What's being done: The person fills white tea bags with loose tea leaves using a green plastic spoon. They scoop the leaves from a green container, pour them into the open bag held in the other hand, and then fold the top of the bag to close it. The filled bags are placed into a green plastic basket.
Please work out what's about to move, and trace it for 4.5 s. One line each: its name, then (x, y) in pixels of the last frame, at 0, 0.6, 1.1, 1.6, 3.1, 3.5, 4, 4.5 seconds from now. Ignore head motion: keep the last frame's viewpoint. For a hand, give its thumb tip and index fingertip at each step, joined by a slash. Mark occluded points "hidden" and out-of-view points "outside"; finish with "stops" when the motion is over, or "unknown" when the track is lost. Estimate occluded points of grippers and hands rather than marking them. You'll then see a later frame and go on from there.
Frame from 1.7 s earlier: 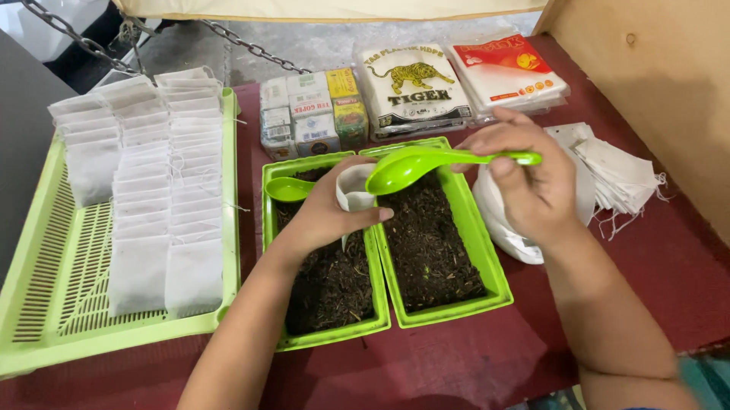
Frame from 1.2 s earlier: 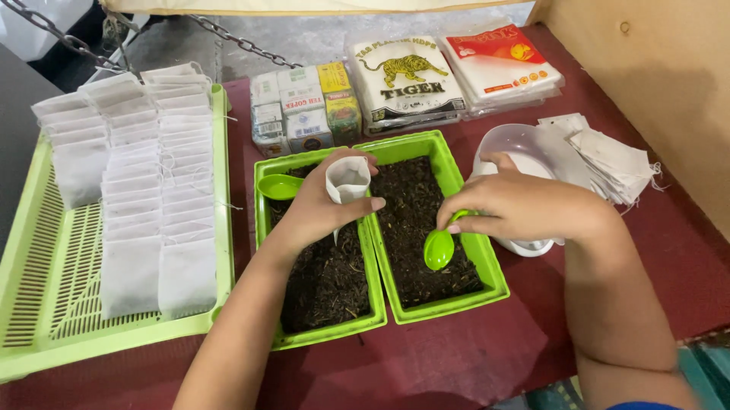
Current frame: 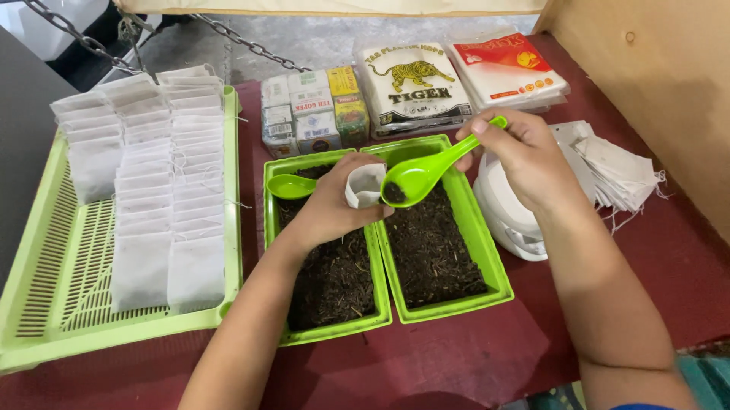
green plastic spoon: (433, 167) hidden (424, 231) (419, 258) (413, 197) (420, 161) (410, 146) hidden
white drawstring tea bag: (365, 191) (363, 188) (344, 183) (341, 180) (343, 181) (341, 179) (361, 186) (358, 191)
left hand: (389, 211)/(384, 172) (389, 215)/(386, 176) (374, 185)/(367, 166) (370, 178)/(365, 164) (371, 181)/(366, 164) (369, 181)/(365, 158) (384, 200)/(382, 170) (385, 202)/(383, 169)
right hand: (475, 123)/(461, 133) (456, 166)/(440, 153) (439, 204)/(427, 203) (432, 240)/(422, 244) (452, 149)/(443, 160) (479, 115)/(462, 127) (484, 118)/(466, 115) (438, 169)/(433, 160)

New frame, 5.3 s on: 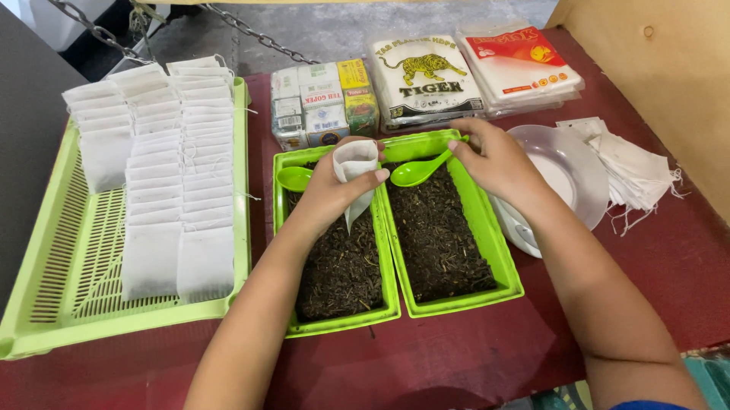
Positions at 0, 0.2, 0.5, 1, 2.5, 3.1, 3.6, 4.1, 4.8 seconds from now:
green plastic spoon: (429, 167) (455, 154) stops
white drawstring tea bag: (357, 177) (359, 180) (369, 195) (374, 162) (373, 168) (372, 168) (387, 182) (373, 173) (373, 169)
left hand: (387, 179)/(382, 151) (387, 176)/(385, 149) (387, 180)/(401, 158) (378, 190)/(377, 170) (373, 195)/(370, 170) (381, 211)/(373, 176) (385, 213)/(385, 176) (384, 203)/(380, 168) (380, 196)/(372, 169)
right hand: (454, 146)/(451, 125) (447, 155)/(453, 112) (390, 221)/(376, 184) (390, 190)/(375, 175) (387, 197)/(370, 185) (384, 201)/(375, 183) (391, 205)/(375, 174) (389, 199)/(382, 186) (391, 197)/(382, 184)

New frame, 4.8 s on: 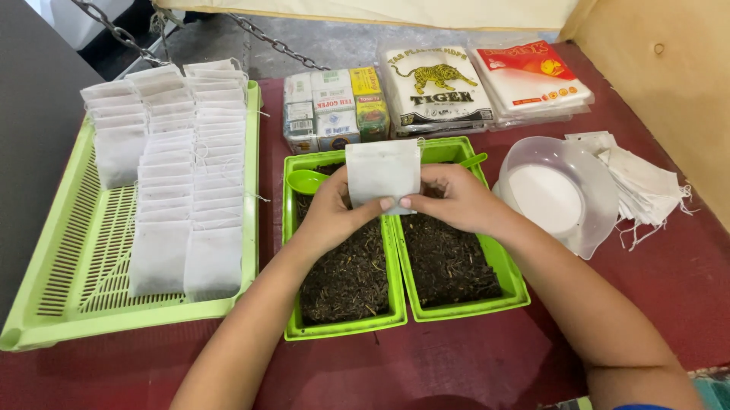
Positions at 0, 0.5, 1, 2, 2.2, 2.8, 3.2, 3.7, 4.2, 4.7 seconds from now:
left hand: (390, 202)/(382, 176) (389, 205)/(381, 179) (391, 207)/(384, 180) (386, 200)/(382, 179) (386, 198)/(381, 174) (386, 196)/(384, 177) (388, 200)/(386, 180) (384, 189)/(383, 185) (385, 185)/(380, 188) (377, 187)/(357, 184)
right hand: (401, 203)/(392, 191) (398, 202)/(395, 197) (399, 204)/(391, 194) (402, 203)/(393, 188) (404, 198)/(396, 187) (402, 200)/(392, 188) (402, 198)/(393, 186) (406, 194)/(396, 183) (408, 189)/(399, 176) (407, 193)/(401, 184)

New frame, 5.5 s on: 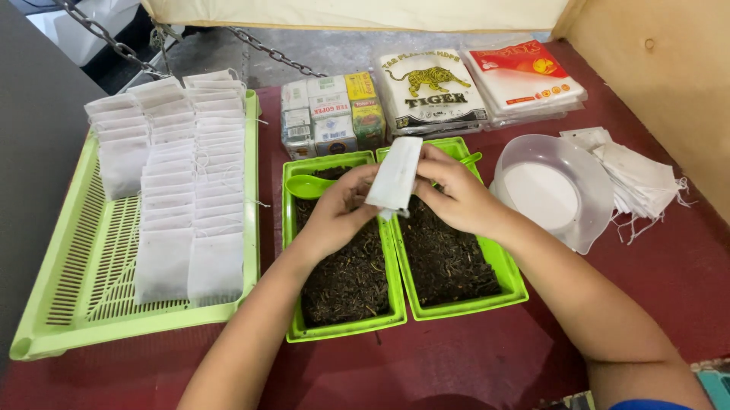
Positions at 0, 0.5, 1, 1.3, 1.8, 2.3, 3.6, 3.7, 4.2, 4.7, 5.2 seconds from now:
white drawstring tea bag: (395, 177) (379, 173) (385, 161) (385, 156) (387, 161) (389, 181) (388, 186) (388, 186) (388, 185) (390, 177) (390, 173)
left hand: (384, 206)/(388, 166) (370, 178)/(379, 162) (370, 189)/(375, 175) (369, 192)/(371, 158) (381, 200)/(377, 155) (386, 199)/(382, 157) (387, 211)/(379, 155) (386, 211)/(374, 153) (385, 207)/(373, 149) (384, 200)/(366, 147) (378, 196)/(356, 142)
right hand: (408, 181)/(392, 176) (413, 189)/(394, 163) (417, 181)/(404, 145) (407, 192)/(401, 140) (402, 206)/(413, 125) (403, 199)/(398, 130) (403, 214)/(388, 156) (402, 211)/(389, 155) (404, 206)/(391, 153) (405, 202)/(396, 147) (406, 193)/(402, 143)

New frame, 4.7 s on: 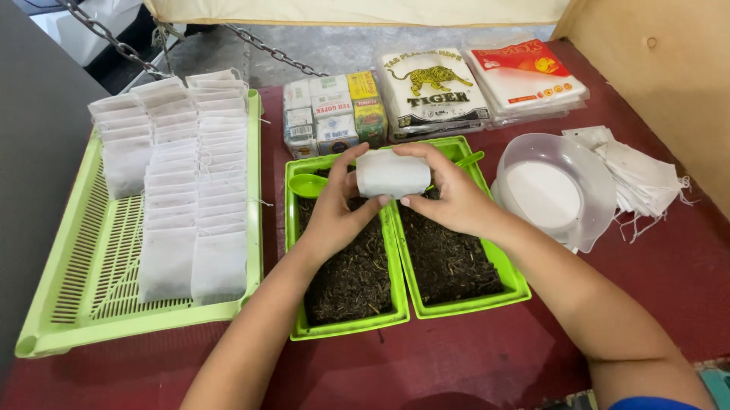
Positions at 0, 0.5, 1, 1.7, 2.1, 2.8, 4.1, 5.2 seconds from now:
white drawstring tea bag: (392, 175) (393, 172) (392, 176) (392, 168) (393, 162) (410, 189) (556, 153) (557, 156)
left hand: (387, 199)/(369, 146) (381, 195)/(359, 141) (383, 196)/(362, 142) (375, 191)/(365, 149) (378, 191)/(379, 158) (385, 195)/(381, 156) (538, 148)/(562, 120) (543, 131)/(540, 116)
right hand: (408, 200)/(399, 146) (409, 191)/(404, 142) (409, 190)/(402, 146) (417, 181)/(407, 145) (413, 181)/(421, 107) (443, 187)/(428, 130) (575, 144)/(568, 127) (626, 143)/(618, 128)

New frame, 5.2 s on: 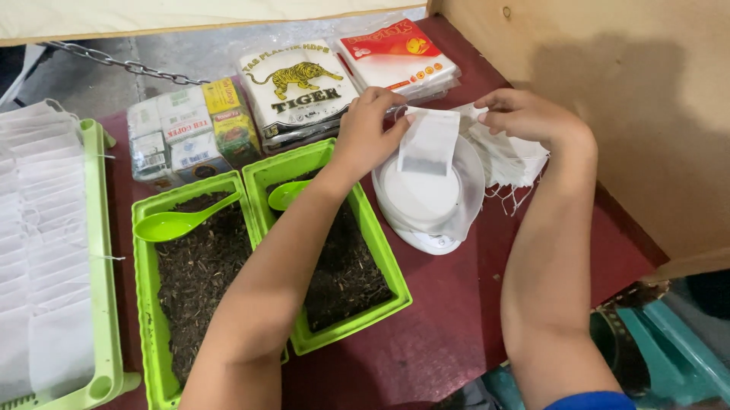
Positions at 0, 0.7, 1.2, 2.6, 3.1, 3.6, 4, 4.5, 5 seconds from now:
white drawstring tea bag: (429, 142) (429, 140) (408, 122) outside outside outside outside stops
left hand: (409, 120)/(406, 104) (408, 119)/(401, 120) (389, 112)/(378, 109) outside outside outside outside outside outside
right hand: (485, 121)/(481, 105) (457, 117)/(455, 112) (437, 108)/(433, 99) outside outside outside outside outside outside

